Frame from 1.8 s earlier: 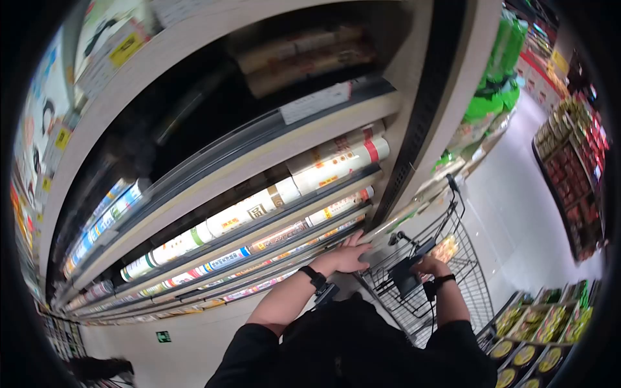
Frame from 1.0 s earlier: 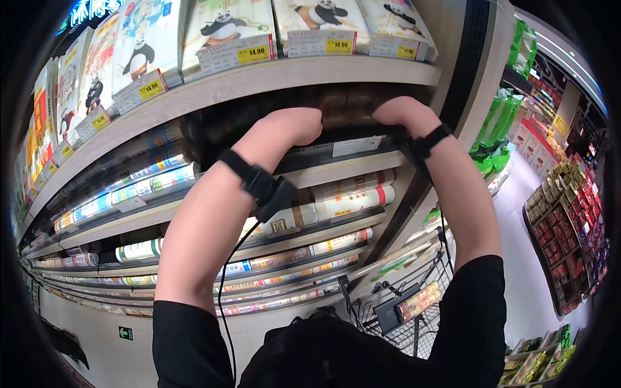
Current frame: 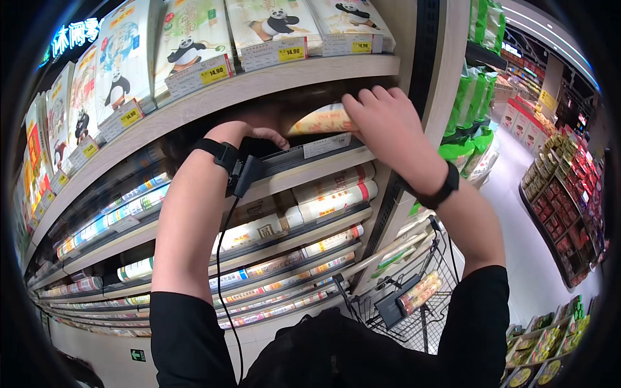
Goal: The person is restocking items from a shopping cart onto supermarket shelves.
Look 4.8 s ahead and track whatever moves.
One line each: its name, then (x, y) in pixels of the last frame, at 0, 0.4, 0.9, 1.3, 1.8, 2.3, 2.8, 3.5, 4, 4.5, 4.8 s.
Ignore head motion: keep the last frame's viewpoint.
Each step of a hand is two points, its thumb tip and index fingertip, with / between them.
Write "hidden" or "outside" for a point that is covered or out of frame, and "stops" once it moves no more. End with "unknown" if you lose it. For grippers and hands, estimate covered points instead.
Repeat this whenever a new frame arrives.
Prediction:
wire shopping cart: (408, 296) (408, 296) (408, 296) (408, 296) (408, 296) (408, 296) (408, 296) (440, 288) (438, 286) (426, 278) (415, 293)
yellow noodle tube with red end: (328, 119) (403, 203) (414, 280) (416, 274) (418, 265) (419, 266) (417, 272) stops
yellow noodle tube with red end: hidden (339, 121) (321, 92) (329, 174) (323, 237) (355, 242) (397, 268) (386, 304) (425, 280) (421, 280) (429, 290)
left hand: (283, 144)/(292, 105) (328, 139)/(311, 133) (289, 93)/(284, 71) (274, 197)/(272, 158) (283, 256)/(284, 227) (314, 257)/(320, 232) (373, 283)/(374, 275) (353, 287)/(359, 277) (351, 287)/(358, 278) (347, 291)/(354, 282) (352, 284)/(358, 276)
right hand: (365, 124)/(354, 103) (410, 225)/(428, 196) (402, 278)/(402, 280) (411, 266)/(409, 272) (412, 263)/(425, 268) (411, 268)/(422, 272) (399, 265)/(393, 262) (391, 292)/(388, 298) (425, 268)/(439, 278) (425, 269)/(430, 268) (399, 286)/(403, 280)

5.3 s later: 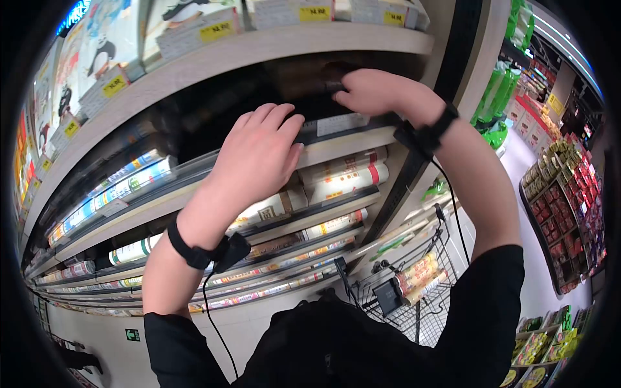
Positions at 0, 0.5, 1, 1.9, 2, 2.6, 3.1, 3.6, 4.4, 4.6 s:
yellow noodle tube with red end: hidden (340, 85) (330, 98) (477, 193) (477, 210) (448, 259) (407, 270) (405, 275) (408, 270) (409, 270)
yellow noodle tube with red end: hidden hidden hidden (359, 88) (359, 88) (438, 211) (465, 237) (456, 242) (459, 243) (462, 241)
left hand: (295, 145)/(300, 118) (300, 119)/(279, 104) (297, 114)/(293, 63) (326, 96)/(334, 70) (310, 101)/(310, 80) (356, 231)/(358, 202) (415, 254)/(407, 256) (416, 264)/(406, 258) (409, 269)/(411, 252) (413, 267)/(416, 249)
right hand: (343, 104)/(344, 93) (335, 76)/(329, 61) (354, 101)/(347, 81) (469, 190)/(481, 156) (463, 204)/(481, 178) (461, 243)/(463, 243) (424, 256)/(427, 263) (423, 262)/(433, 270) (421, 267)/(428, 266) (418, 267)/(428, 263)

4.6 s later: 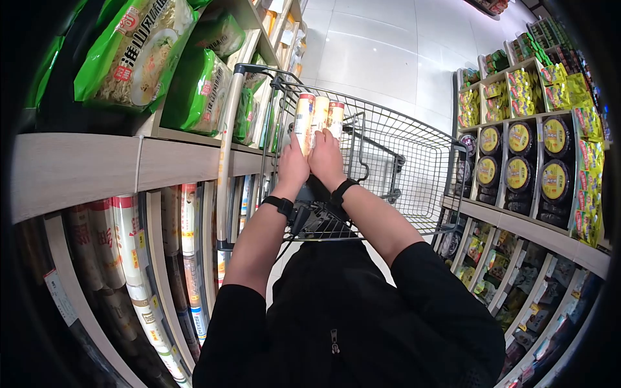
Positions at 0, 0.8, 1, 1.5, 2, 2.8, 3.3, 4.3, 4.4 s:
wire shopping cart: (359, 165) (359, 165) (359, 165) (346, 172) (367, 196) (344, 243) (335, 267) (336, 292) (336, 293)
yellow noodle tube with red end: (319, 128) (319, 127) (313, 126) (342, 144) stops
yellow noodle tube with red end: (303, 127) (300, 133) (286, 142) (292, 288) stops
left hand: (309, 151)/(291, 130) (291, 164)/(293, 143) (287, 163)/(286, 149) (281, 215)/(276, 204) (300, 243)/(290, 242) (273, 270)/(267, 270) (273, 286)/(271, 286) (264, 303)/(260, 303) (264, 303)/(259, 303)
right hand: (312, 147)/(318, 130) (313, 167)/(314, 150) (303, 171)/(304, 151) (333, 192)/(330, 175) (363, 221)/(368, 211) (329, 255)/(337, 249) (332, 267)/(339, 261) (320, 289)/(326, 286) (320, 289)/(325, 287)

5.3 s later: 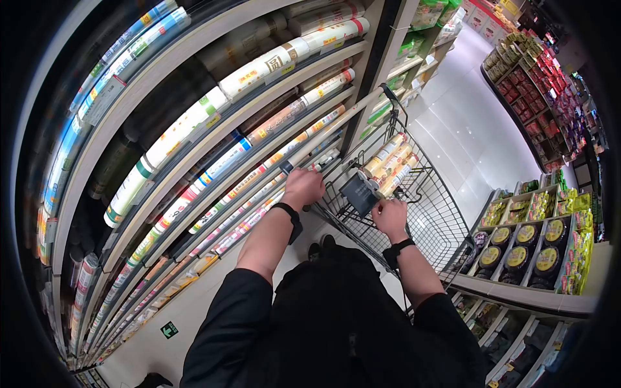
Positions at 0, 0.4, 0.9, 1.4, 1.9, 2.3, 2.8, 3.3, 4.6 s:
wire shopping cart: (398, 199) (404, 186) (428, 179) (446, 160) (445, 156) (444, 141) stops
white noodle tube with red band: hidden hidden hidden hidden hidden (339, 14) (311, 30) (320, 29) (418, 144)
left hand: (321, 180)/(314, 183) (339, 166)/(331, 170) (357, 187)/(348, 187) (385, 151)/(378, 149) (395, 136)/(392, 132) (319, 33)/(313, 21) (295, 20)/(279, 16) (311, 43)/(297, 25) (411, 153)/(419, 138)
right hand: (376, 205)/(380, 208) (392, 190)/(395, 194) (409, 199)/(413, 202) (431, 171)/(434, 173) (429, 164)/(433, 168) (377, 67)/(371, 51) (331, 18)/(330, 21) (338, 25)/(329, 16) (410, 156)/(406, 140)

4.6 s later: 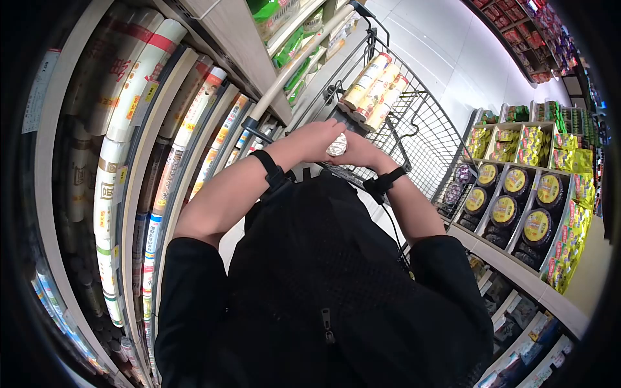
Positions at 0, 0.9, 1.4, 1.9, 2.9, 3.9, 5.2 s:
white noodle tube with red band: (337, 145) (326, 148) (317, 150) (328, 146) (318, 151) stops
white noodle tube with red band: hidden hidden hidden hidden (122, 98) (316, 84) (363, 120)
left hand: (332, 156)/(340, 131) (318, 153)/(323, 143) (321, 163)/(312, 158) (320, 159)/(320, 156) (122, 118)/(103, 119) (310, 92)/(308, 55) (358, 109)/(364, 91)
right hand: (330, 161)/(324, 134) (326, 161)/(315, 141) (328, 160)/(315, 137) (340, 146)/(330, 135) (144, 70)/(143, 70) (329, 115)/(329, 86) (365, 132)/(371, 100)

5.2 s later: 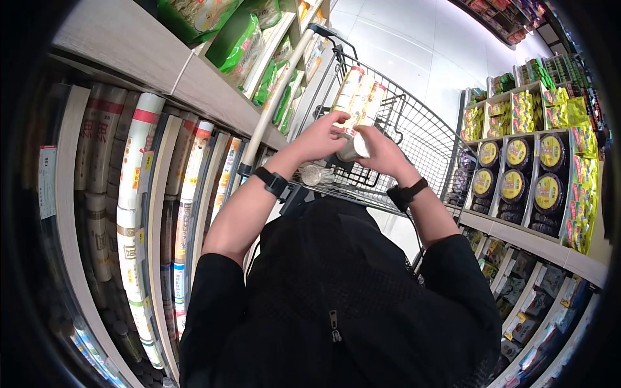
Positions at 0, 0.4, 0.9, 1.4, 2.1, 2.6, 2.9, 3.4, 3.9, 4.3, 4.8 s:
white noodle tube with red band: (353, 146) (355, 154) (359, 164) stops
white noodle tube with red band: hidden hidden hidden hidden hidden (119, 179) (141, 197) (259, 149) (357, 131) (351, 131) (342, 135)
left hand: (345, 138)/(348, 119) (296, 146)/(299, 138) (157, 178)/(154, 167) (108, 182)/(99, 180) unknown
right hand: (357, 158)/(356, 126) (370, 166)/(362, 143) (204, 174)/(177, 165) (106, 147)/(100, 143) (103, 142)/(97, 136) (107, 161)/(98, 153) (134, 176)/(119, 181) (245, 198)/(225, 137) (365, 139)/(369, 107) (352, 140)/(358, 115) (343, 145)/(348, 121)

